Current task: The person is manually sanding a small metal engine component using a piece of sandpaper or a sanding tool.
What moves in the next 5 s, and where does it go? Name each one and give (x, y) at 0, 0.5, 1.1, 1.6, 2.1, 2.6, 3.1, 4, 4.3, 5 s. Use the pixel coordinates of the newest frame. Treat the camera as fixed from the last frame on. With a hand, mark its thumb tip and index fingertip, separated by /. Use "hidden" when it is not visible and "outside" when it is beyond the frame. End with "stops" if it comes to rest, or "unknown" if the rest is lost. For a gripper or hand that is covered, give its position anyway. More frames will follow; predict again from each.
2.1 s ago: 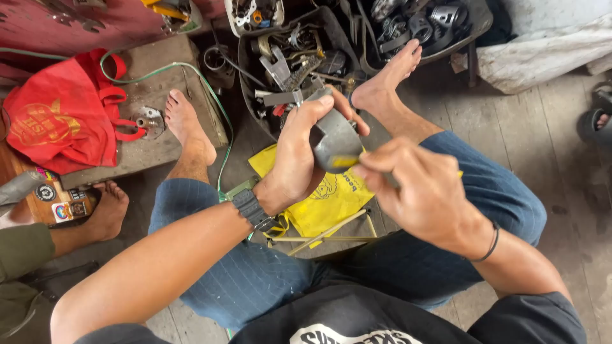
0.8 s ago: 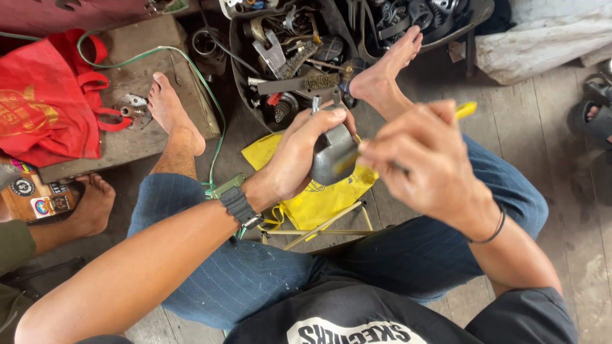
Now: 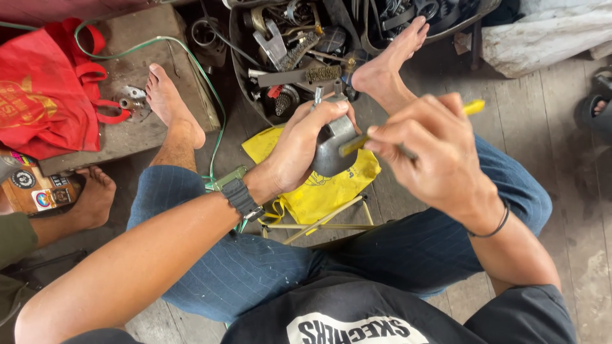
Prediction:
rounded gray metal engine component: (335, 145) (337, 147) (334, 150) (334, 161) stops
thin yellow-handled sanding tool: (411, 128) (405, 141) (401, 137) (396, 152) (411, 142) (407, 144) (399, 153) (413, 140) (420, 133) (410, 145)
left hand: (345, 105)/(352, 133) (346, 105)/(351, 131) (327, 95)/(358, 131) (350, 109)/(369, 149) (353, 109)/(371, 143) (355, 114)/(370, 143) (357, 117)/(369, 147) (353, 112)/(369, 145) stops
right hand: (365, 142)/(377, 138) (361, 154)/(368, 150) (362, 156)/(375, 150) (351, 179)/(366, 170) (355, 165)/(374, 161) (352, 163)/(373, 168) (347, 173)/(363, 174) (356, 160)/(378, 157) (366, 151)/(385, 146) (357, 162)/(369, 171)

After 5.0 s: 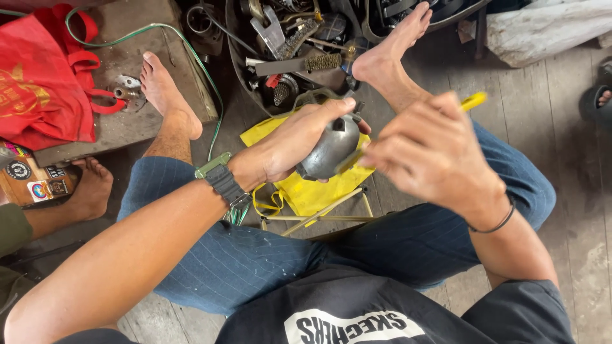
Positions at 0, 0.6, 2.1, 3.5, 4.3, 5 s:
thin yellow-handled sanding tool: (411, 134) (417, 127) (399, 145) (396, 144) (394, 144) (389, 146)
left hand: (353, 98)/(369, 134) (351, 98)/(368, 135) (355, 107)/(370, 137) (348, 98)/(365, 133) (338, 91)/(356, 120) (338, 92)/(355, 119)
right hand: (356, 151)/(368, 161) (356, 147)/(378, 146) (343, 170)/(361, 165) (345, 159)/(365, 153) (348, 149)/(367, 143) (344, 154)/(362, 152)

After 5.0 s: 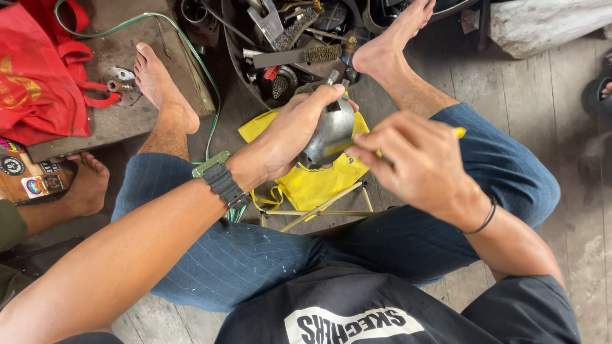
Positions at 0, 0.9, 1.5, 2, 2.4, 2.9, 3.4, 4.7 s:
thin yellow-handled sanding tool: (394, 141) (396, 138) (383, 152) (396, 136) (402, 126) (389, 144) (397, 138) (387, 153)
right hand: (347, 149)/(366, 147) (351, 149)/(367, 143) (340, 162)/(357, 156) (353, 149)/(369, 141) (362, 133)/(372, 126) (349, 149)/(363, 145) (351, 147)/(367, 137) (342, 157)/(358, 152)

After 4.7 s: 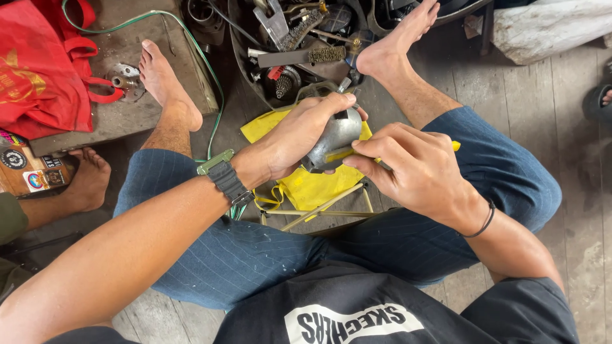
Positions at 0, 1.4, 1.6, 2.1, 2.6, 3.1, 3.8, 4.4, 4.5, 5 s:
thin yellow-handled sanding tool: (392, 152) (411, 142) (400, 157) (411, 140) (397, 157) (409, 141) (406, 143) (403, 141) (400, 147) (397, 146)
left hand: (353, 91)/(367, 124) (356, 101)/(374, 124) (356, 106)/(374, 131) (354, 105)/(372, 129) (349, 105)/(368, 127) (346, 101)/(367, 123) stops
right hand: (347, 156)/(362, 151) (363, 147)/(378, 140) (355, 161)/(371, 158) (368, 143)/(384, 140) (354, 164)/(370, 159) (367, 145)/(381, 141) (363, 147)/(380, 143) (362, 150)/(374, 141) (357, 157)/(373, 150) (353, 159)/(366, 151)

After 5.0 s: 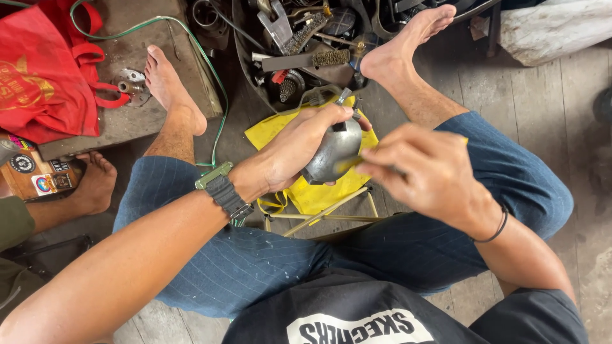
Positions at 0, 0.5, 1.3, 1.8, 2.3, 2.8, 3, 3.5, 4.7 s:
thin yellow-handled sanding tool: (402, 154) (403, 151) (404, 147) (421, 132) (399, 155) (422, 129) (400, 156) (421, 133) (407, 154)
left hand: (349, 106)/(368, 130) (351, 113)/(369, 134) (354, 115)/(372, 134) (359, 116)/(365, 138) (354, 116)/(374, 139) (352, 111)/(374, 131) (355, 118)/(372, 137) stops
right hand: (357, 167)/(369, 158) (355, 169)/(367, 160) (352, 173)/(362, 160) (369, 154)/(381, 143) (345, 176)/(362, 168) (372, 146)/(385, 138) (348, 177)/(363, 167) (369, 151)/(385, 143) (351, 179)/(364, 168)

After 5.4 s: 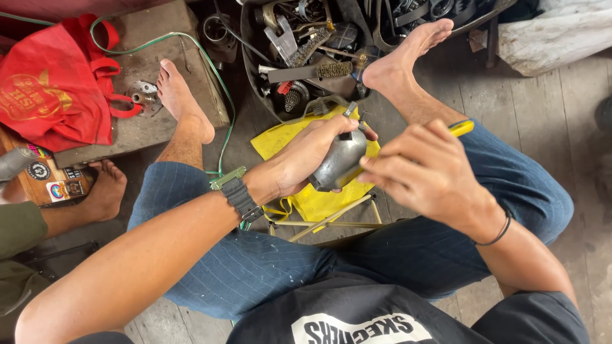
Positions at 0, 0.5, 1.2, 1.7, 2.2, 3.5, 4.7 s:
thin yellow-handled sanding tool: (404, 154) (421, 138) (415, 145) (411, 149) (412, 149) (419, 130) (404, 148)
left hand: (354, 123)/(375, 139) (351, 118)/(375, 136) (352, 121)/(375, 137) (354, 120)/(376, 138) (353, 123)/(375, 139) (350, 116)/(369, 137) (361, 129)/(366, 153)
right hand: (353, 177)/(368, 166) (369, 157)/(384, 148) (362, 167)/(380, 161) (360, 173)/(371, 166) (363, 168)/(375, 170) (373, 149)/(384, 139) (366, 171)/(373, 161)

